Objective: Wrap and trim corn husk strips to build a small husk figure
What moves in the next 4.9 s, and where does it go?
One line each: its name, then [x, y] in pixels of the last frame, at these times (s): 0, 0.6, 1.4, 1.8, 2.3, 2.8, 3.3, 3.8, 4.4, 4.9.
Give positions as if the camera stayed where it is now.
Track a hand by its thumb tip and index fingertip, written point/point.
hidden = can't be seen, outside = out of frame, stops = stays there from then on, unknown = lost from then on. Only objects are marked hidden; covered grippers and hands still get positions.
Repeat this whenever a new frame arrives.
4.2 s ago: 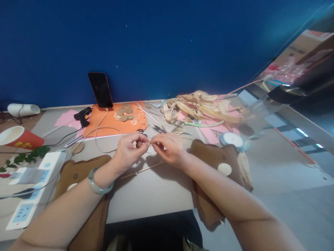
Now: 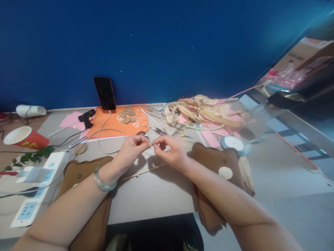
left hand: [153, 144]/[150, 145] [153, 145]/[150, 146] [155, 143]/[152, 139] [155, 140]/[154, 144] [156, 140]/[155, 144] [152, 137]/[149, 141] [154, 140]/[152, 142] [153, 142]/[153, 143] [154, 147]/[151, 148] [154, 144]/[152, 144]
right hand: [155, 145]/[155, 146] [155, 146]/[153, 146] [154, 141]/[154, 143] [160, 132]/[158, 131] [153, 138]/[154, 140] [156, 137]/[155, 139] [154, 142]/[152, 143] [154, 141]/[152, 141] [153, 142]/[156, 144] [154, 141]/[156, 145]

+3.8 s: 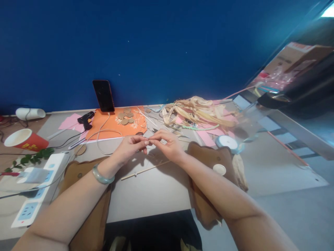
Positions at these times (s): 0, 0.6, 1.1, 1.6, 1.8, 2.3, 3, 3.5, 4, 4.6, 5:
left hand: [150, 141]/[151, 143] [151, 146]/[149, 147] [151, 143]/[150, 144] [151, 145]/[153, 144] [151, 144]/[151, 144] [151, 143]/[148, 145] [150, 142]/[147, 145] [150, 141]/[150, 142] [150, 140]/[145, 145] stops

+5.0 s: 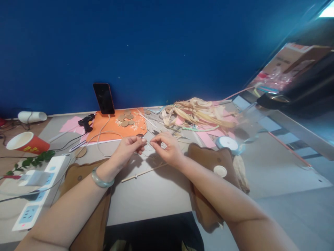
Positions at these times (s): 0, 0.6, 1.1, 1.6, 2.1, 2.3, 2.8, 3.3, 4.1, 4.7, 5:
small corn husk strip: [148, 142] [148, 143] [148, 141] [148, 142] [143, 135] [146, 148] hidden hidden hidden hidden hidden
left hand: [147, 139]/[145, 146] [149, 143]/[146, 147] [144, 135]/[146, 142] [149, 142]/[146, 145] [142, 136]/[140, 140] [147, 146]/[146, 148] [148, 154]/[147, 155] [146, 151]/[145, 155] [144, 143]/[143, 146] [147, 144]/[147, 146] [145, 149]/[145, 151]
right hand: [151, 143]/[152, 145] [151, 143]/[151, 146] [152, 141]/[153, 144] [151, 142]/[152, 145] [156, 137]/[155, 133] [158, 132]/[158, 131] [157, 138]/[157, 139] [163, 154]/[161, 154] [163, 151]/[162, 153] [162, 153]/[160, 156] [160, 150]/[157, 151]

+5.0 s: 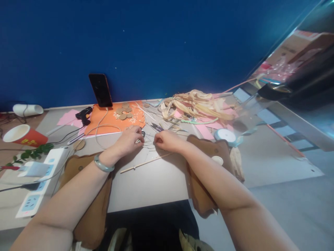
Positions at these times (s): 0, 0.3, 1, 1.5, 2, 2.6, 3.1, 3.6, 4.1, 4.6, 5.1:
left hand: [143, 142]/[143, 144] [143, 143]/[142, 146] [149, 138]/[145, 139] [147, 136]/[143, 134] [148, 134]/[149, 131] [147, 133]/[147, 134] [148, 131]/[146, 135] [151, 138]/[149, 141] [150, 137]/[148, 139] [150, 135]/[151, 135] [148, 135]/[148, 135]
right hand: [159, 143]/[155, 144] [159, 140]/[156, 141] [150, 133]/[150, 134] [151, 134]/[149, 135] [153, 131]/[152, 132] [155, 127]/[155, 129] [149, 136]/[149, 139] [149, 135]/[151, 137] stops

